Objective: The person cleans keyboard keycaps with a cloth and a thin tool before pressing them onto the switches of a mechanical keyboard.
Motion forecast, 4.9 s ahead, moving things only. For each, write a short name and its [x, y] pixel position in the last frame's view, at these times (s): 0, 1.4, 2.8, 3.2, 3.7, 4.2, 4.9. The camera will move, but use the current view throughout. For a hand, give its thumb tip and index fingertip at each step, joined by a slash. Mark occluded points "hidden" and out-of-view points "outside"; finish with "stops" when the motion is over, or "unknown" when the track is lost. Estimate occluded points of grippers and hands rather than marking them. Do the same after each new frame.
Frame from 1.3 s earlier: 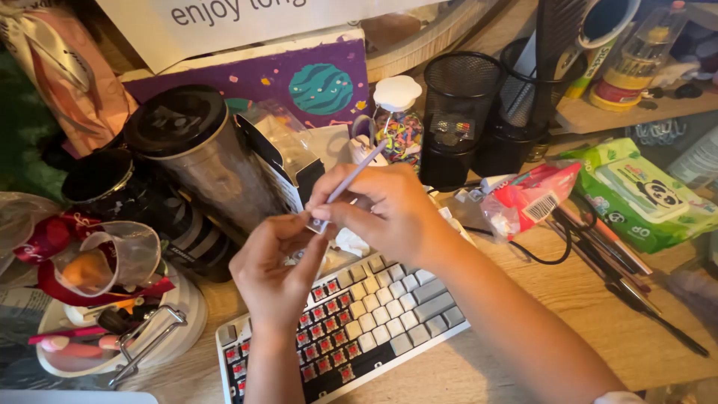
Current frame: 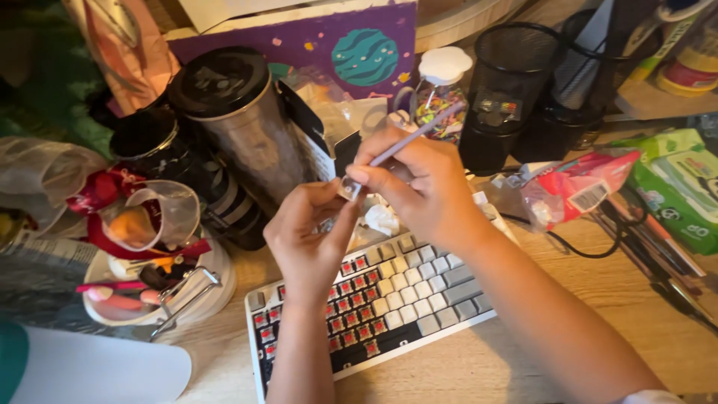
white keycap: [350, 189] [349, 194] [347, 186] [361, 199] hidden hidden hidden
thin purple tool: [408, 138] [386, 148] [419, 271] stops
white wet wipe: hidden hidden [383, 192] [378, 209] [379, 214] [391, 215] [388, 207]
left hand: [355, 198]/[338, 188] [361, 198]/[345, 191] [352, 194]/[344, 175] [371, 210]/[368, 187] [377, 212]/[373, 191] [379, 207]/[372, 178] [385, 213]/[378, 191]
right hand: [358, 175]/[363, 170] [352, 192]/[358, 186] [395, 181]/[402, 171] [375, 189]/[382, 188] [375, 196]/[373, 186] [383, 198]/[385, 189] [383, 189]/[386, 179]

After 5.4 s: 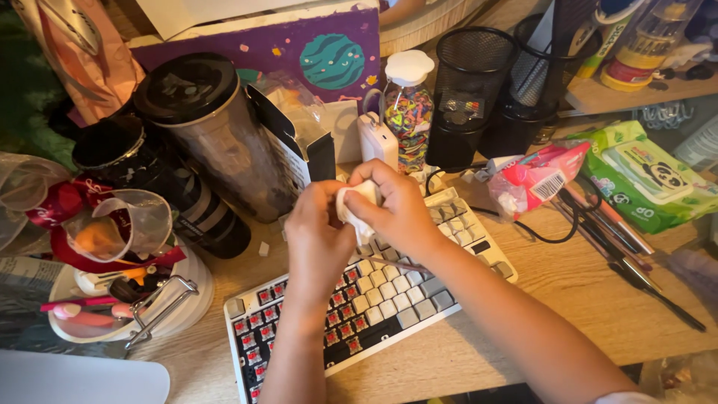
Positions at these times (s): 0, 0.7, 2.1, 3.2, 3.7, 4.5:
white wet wipe: [357, 208] [367, 197] [366, 206] [369, 209] [363, 208] [380, 182]
left hand: [347, 212]/[343, 191] [364, 206]/[344, 185] [366, 216]/[356, 186] [360, 212]/[358, 175] [350, 209]/[355, 170] [353, 200]/[344, 173]
right hand: [348, 200]/[354, 189] [364, 178]/[359, 184] [360, 194]/[357, 198] [356, 196]/[351, 191] [353, 196]/[348, 196] [378, 171]/[371, 157]

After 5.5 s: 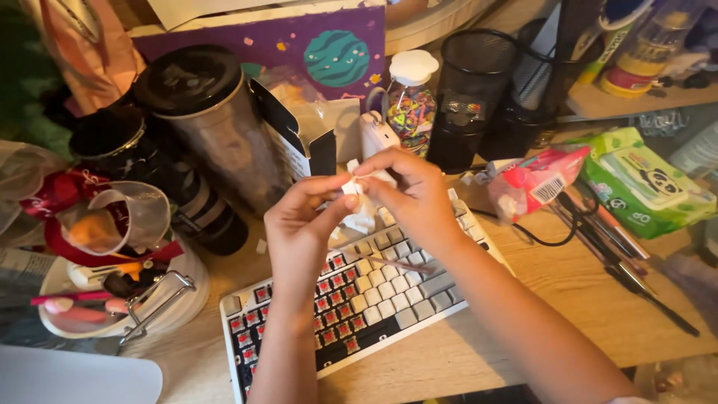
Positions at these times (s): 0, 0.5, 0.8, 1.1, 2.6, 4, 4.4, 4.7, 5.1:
white keycap: [350, 187] [353, 186] [334, 182] [354, 188] [341, 180] [352, 197] [325, 175] [333, 183] [334, 187]
white wet wipe: [368, 189] [371, 188] [352, 188] [371, 194] [356, 187] [370, 201] [353, 245] [361, 250] [361, 250]
crumpled white tissue: [359, 222] [359, 222] [359, 222] [359, 222] [359, 222] [359, 222] [354, 220] [351, 219] [365, 188]
left hand: [354, 200]/[346, 178] [354, 195]/[348, 178] [333, 188]/[328, 174] [355, 197]/[350, 181] [341, 186]/[338, 178] [355, 202]/[350, 190] [328, 182]/[317, 170] [336, 190]/[329, 175] [338, 200]/[336, 171]
right hand: [361, 183]/[361, 172] [367, 182]/[364, 170] [364, 193]/[352, 188] [365, 188]/[362, 174] [357, 188]/[354, 183] [377, 192]/[366, 179] [352, 237]/[352, 226] [357, 216]/[353, 207] [369, 190]/[371, 176]

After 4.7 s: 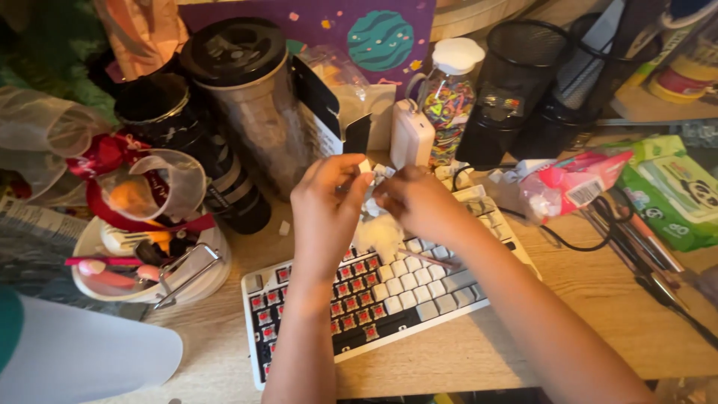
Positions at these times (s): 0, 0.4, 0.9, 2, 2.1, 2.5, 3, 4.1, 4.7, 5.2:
white keycap: [365, 166] [365, 171] [368, 182] [387, 184] [387, 185] [378, 180] hidden hidden hidden hidden
crumpled white tissue: [376, 205] [393, 175] [389, 184] [410, 162] [414, 163] [401, 158] [403, 176] [404, 176] [408, 172] [402, 187]
left hand: [367, 174]/[361, 158] [368, 184]/[369, 155] [388, 188]/[379, 164] [398, 197]/[396, 181] [395, 197]/[392, 180] [388, 190]/[387, 174] [405, 199]/[390, 183] [399, 201]/[389, 169] [398, 194]/[391, 175] [388, 202]/[387, 182]
right hand: [382, 203]/[378, 194] [396, 178]/[400, 164] [386, 187]/[389, 169] [410, 154]/[410, 149] [416, 152]/[416, 146] [403, 174]/[399, 170] [401, 180]/[402, 163] [397, 179]/[396, 164] [400, 172]/[396, 163] [391, 194]/[388, 169]

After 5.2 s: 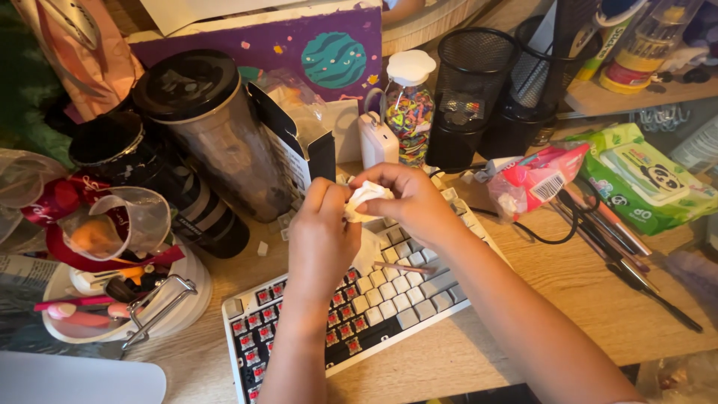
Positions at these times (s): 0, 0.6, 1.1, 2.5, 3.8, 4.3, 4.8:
white keycap: hidden hidden hidden [346, 192] [348, 194] [358, 195] [361, 189]
crumpled white tissue: [368, 201] [363, 203] [369, 205] [385, 177] [359, 194] [372, 207] [381, 200]
left hand: [355, 217]/[350, 198] [340, 213]/[343, 193] [349, 214]/[350, 187] [359, 196]/[338, 171] [335, 191]/[342, 195] [354, 201]/[348, 198] [354, 196]/[348, 190]
right hand: [359, 208]/[353, 184] [358, 208]/[348, 192] [363, 210]/[357, 191] [382, 177]/[386, 167] [367, 196]/[355, 188] [363, 197]/[363, 193] [377, 186]/[371, 185]

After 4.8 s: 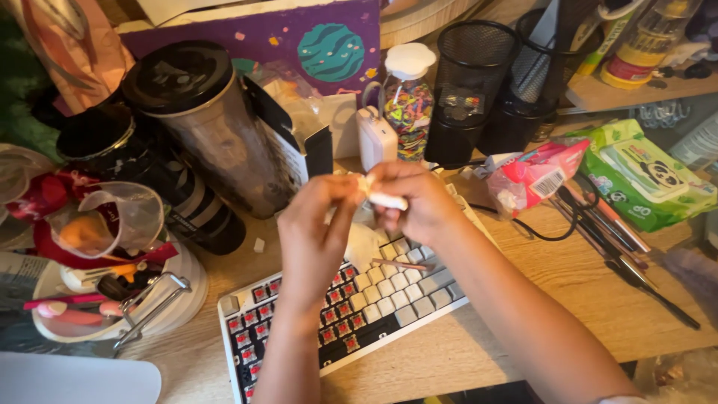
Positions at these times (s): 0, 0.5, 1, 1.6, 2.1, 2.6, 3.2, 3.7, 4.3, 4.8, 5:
white keycap: [363, 184] [333, 185] [344, 179] [352, 187] [360, 182] [354, 204] [362, 196] [346, 177] [353, 183] [349, 183] [337, 185]
crumpled white tissue: [384, 196] [387, 174] [369, 181] [375, 182] [381, 177] [372, 197] [379, 188] [387, 163] [396, 161] hidden hidden
left hand: [357, 191]/[350, 186] [313, 179]/[328, 170] [333, 183]/[334, 169] [342, 183]/[343, 172] [360, 190]/[360, 170] [342, 188]/[354, 204] [360, 195]/[361, 184] [332, 186]/[342, 160] [344, 191]/[350, 168] [343, 194]/[343, 167] [340, 196]/[334, 168]
right hand: [379, 182]/[373, 181] [369, 190]/[375, 155] [363, 188]/[358, 175] [361, 189]/[361, 178] [375, 183]/[370, 175] [366, 201]/[363, 193] [374, 195]/[367, 190] [391, 169]/[384, 151] [399, 161]/[395, 156] [372, 241]/[374, 227] [369, 249]/[374, 231]

